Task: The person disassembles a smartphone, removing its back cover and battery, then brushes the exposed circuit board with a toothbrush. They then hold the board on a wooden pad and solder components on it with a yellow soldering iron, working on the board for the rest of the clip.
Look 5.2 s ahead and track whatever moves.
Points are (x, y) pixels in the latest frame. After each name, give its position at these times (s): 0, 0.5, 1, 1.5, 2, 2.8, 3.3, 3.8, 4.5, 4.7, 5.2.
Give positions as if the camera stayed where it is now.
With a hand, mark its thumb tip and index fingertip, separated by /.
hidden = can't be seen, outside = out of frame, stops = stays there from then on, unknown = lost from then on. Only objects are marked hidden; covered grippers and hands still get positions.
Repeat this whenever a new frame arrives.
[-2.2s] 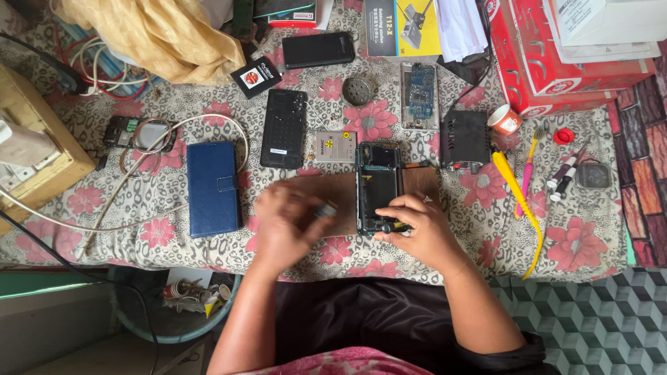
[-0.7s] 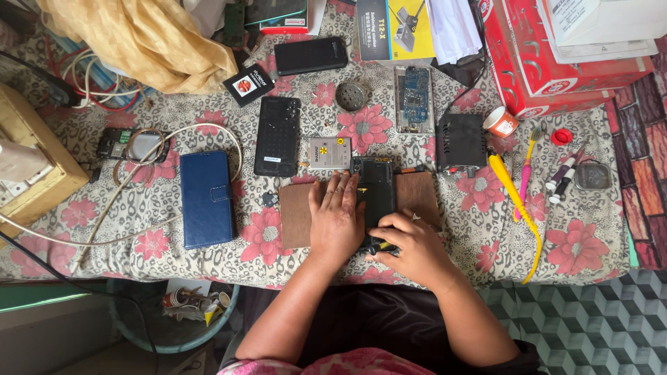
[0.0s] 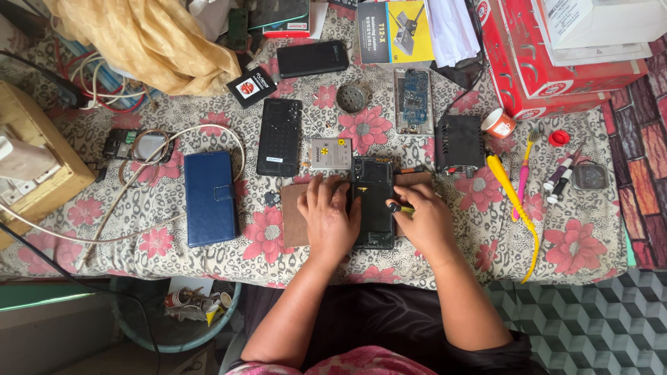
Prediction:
green and black screwdriver: (402, 208) (403, 210) (402, 213) (403, 214) (405, 208) (428, 140) (416, 149) (403, 146) (423, 149) (408, 174) (389, 237)
left hand: (357, 200)/(346, 185) (355, 197)/(346, 198) (344, 195)/(343, 183) (350, 197)/(345, 176) (350, 201)/(350, 184) (368, 202)/(360, 184) (367, 202)/(364, 183) (367, 203)/(364, 184) (368, 203)/(365, 184) (369, 204)/(366, 184) (367, 198)/(361, 177)
right hand: (389, 205)/(395, 188) (388, 204)/(396, 189) (387, 205)/(392, 189) (388, 205)/(394, 189) (389, 210)/(396, 189) (425, 138)/(425, 135) (407, 152)/(419, 137) (392, 146)/(412, 123) (416, 144)/(429, 121) (391, 174)/(406, 160) (377, 266)/(382, 229)

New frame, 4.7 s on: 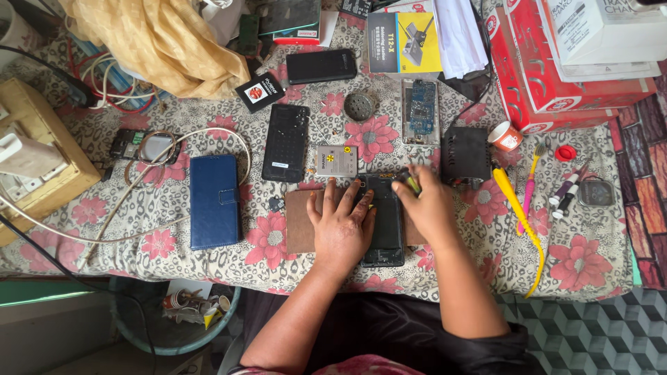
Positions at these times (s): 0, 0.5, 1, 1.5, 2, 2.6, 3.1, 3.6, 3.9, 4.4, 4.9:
green and black screwdriver: (412, 183) (391, 246) (392, 251) (396, 260) (391, 262) (382, 259) (379, 177) (403, 171) (403, 176) (403, 197) (393, 266)
left hand: (372, 212)/(369, 192) (371, 206)/(365, 185) (343, 241)/(342, 246) (350, 240)/(384, 244) (337, 184)/(396, 188) (338, 181)/(395, 187) (342, 182)/(388, 186) (346, 183)/(394, 188) (345, 181)/(393, 180) (341, 184)/(392, 187) (336, 183)/(386, 181)
right hand: (395, 183)/(410, 169) (378, 275)/(385, 238) (383, 266)/(384, 242) (390, 278)/(387, 253) (380, 279)/(379, 251) (360, 270)/(369, 246) (372, 202)/(369, 163) (387, 203)/(394, 163) (384, 203)/(389, 168) (385, 213)/(399, 173) (387, 277)/(376, 251)

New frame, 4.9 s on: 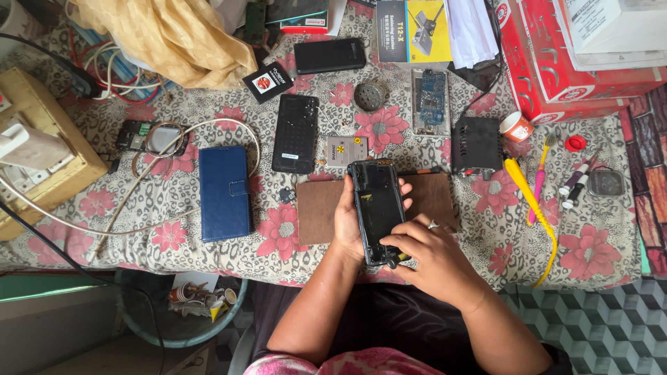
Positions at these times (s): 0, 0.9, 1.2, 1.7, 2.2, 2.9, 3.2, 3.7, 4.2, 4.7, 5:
black smartphone body: (379, 210) (379, 210) (379, 210) (385, 219) (382, 194) (386, 211) (385, 209) (391, 212) (400, 218) stops
black plastic phone midframe: (379, 210) (437, 173) (431, 138) (322, 111) (243, 95) (241, 106) stops
small blue-green circuit board: hidden (369, 175) (369, 175) (371, 175) (373, 176) (376, 176) (375, 174) (370, 181) (372, 194) stops
green and black screwdriver: (401, 257) (467, 227) (477, 181) (365, 132) (284, 130) (457, 217) (432, 240) (446, 234) (459, 233) stops
left hand: (343, 175)/(394, 172) (341, 177)/(392, 174) (342, 177)/(392, 173) (348, 180)/(391, 177) (354, 177)/(405, 177) (350, 178)/(399, 178) (350, 175)/(400, 175) (360, 188)/(350, 169) (372, 214)/(357, 187) (377, 208)/(356, 177) (379, 207)/(358, 179)
right hand: (395, 268)/(384, 242) (449, 223)/(452, 204) (457, 175)/(464, 154) (341, 129)/(359, 107) (252, 119)/(279, 112) (433, 206)/(434, 197) (417, 243)/(411, 246) (432, 240)/(425, 226) (442, 237)/(446, 228) (438, 237)/(448, 229) (437, 236)/(447, 230)

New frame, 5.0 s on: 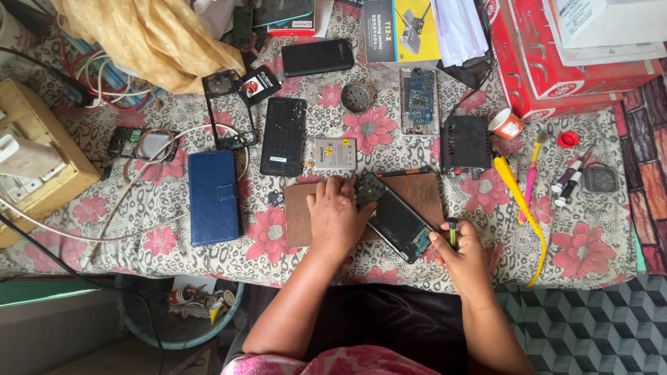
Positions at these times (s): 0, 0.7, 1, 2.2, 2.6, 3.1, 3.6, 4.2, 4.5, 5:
black smartphone body: (395, 217) (394, 217) (394, 217) (393, 216) (397, 212) (403, 189) (371, 143) (322, 112) stops
small blue-green circuit board: (368, 190) (367, 190) (367, 190) (368, 192) (354, 200) (360, 208) (367, 210) (367, 213) stops
green and black screwdriver: (452, 234) (451, 234) (452, 234) (424, 240) (426, 226) (436, 192) (405, 158) (345, 118) (343, 117) (363, 129)
left hand: (373, 207)/(351, 180) (372, 208)/(352, 181) (372, 208)/(350, 181) (357, 192)/(355, 186) (341, 199)/(339, 191) (345, 204)/(344, 199) (354, 204)/(352, 197) (358, 209)/(351, 197) (370, 233)/(350, 197) (362, 235)/(352, 202)
right hand: (432, 235)/(443, 228) (431, 234)/(442, 227) (432, 234)/(443, 226) (392, 257)/(421, 213) (397, 247)/(426, 201) (402, 225)/(437, 178) (373, 180)/(411, 136) (319, 145)/(350, 107) (318, 140)/(351, 107) (352, 129)/(361, 119)

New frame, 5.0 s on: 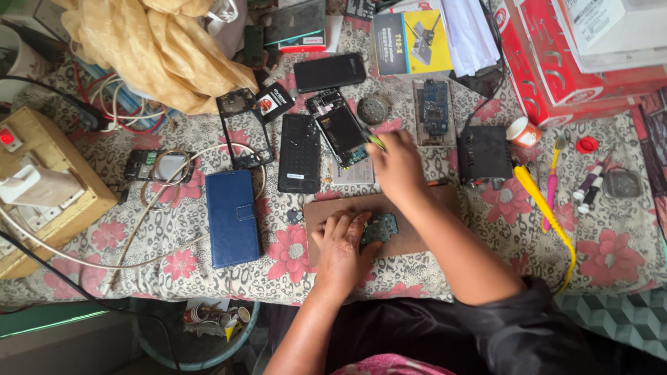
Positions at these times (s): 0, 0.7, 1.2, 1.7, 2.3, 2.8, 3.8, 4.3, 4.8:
small blue-green circuit board: (379, 228) (381, 225) (376, 212) stops
green and black screwdriver: (375, 141) (613, 221) (562, 194) (513, 247) (406, 271) (401, 275) (401, 285) (395, 279) (398, 280)
pink and yellow toothbrush: (552, 184) (552, 184) (548, 178) (499, 211) (388, 243) (383, 247) (386, 256) (384, 249) (381, 241)
left hand: (378, 247)/(367, 214) (379, 242)/(375, 212) (387, 223)/(386, 200) (372, 210)/(386, 189) (324, 185)/(383, 185) (327, 184)/(385, 182) stops
right hand: (365, 141)/(372, 130) (575, 215)/(582, 212) (531, 198)/(543, 200) (499, 247)/(501, 238) (404, 267)/(402, 248) (412, 267)/(395, 247) (410, 278)/(394, 256) (406, 272)/(391, 249) (404, 266)/(388, 244)

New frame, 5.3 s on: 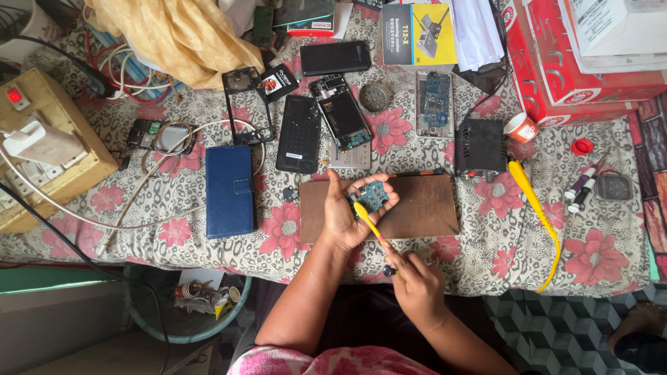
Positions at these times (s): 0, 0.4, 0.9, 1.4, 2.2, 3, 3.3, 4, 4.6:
green and black screwdriver: (390, 271) (394, 267) (408, 257) (409, 255) (404, 262) (393, 274) (394, 275) (403, 263) (401, 265)
pink and yellow toothbrush: (379, 236) (383, 231) (400, 220) (402, 218) (393, 225) (382, 239) (383, 239) (394, 226) (391, 229)
left hand: (325, 170)/(385, 177) (326, 170)/(386, 178) (331, 171)/(390, 171) (328, 169)/(384, 167) (324, 170)/(377, 164) (322, 171)/(365, 183) (322, 170)/(365, 182) (321, 170)/(369, 178) (326, 170)/(372, 178)
right hand: (404, 260)/(390, 243) (406, 257)/(393, 239) (415, 252)/(404, 230) (415, 250)/(404, 231) (414, 253)/(402, 235) (408, 260)/(395, 244) (408, 260)/(394, 243) (407, 255)/(396, 241) (408, 257)/(396, 237)

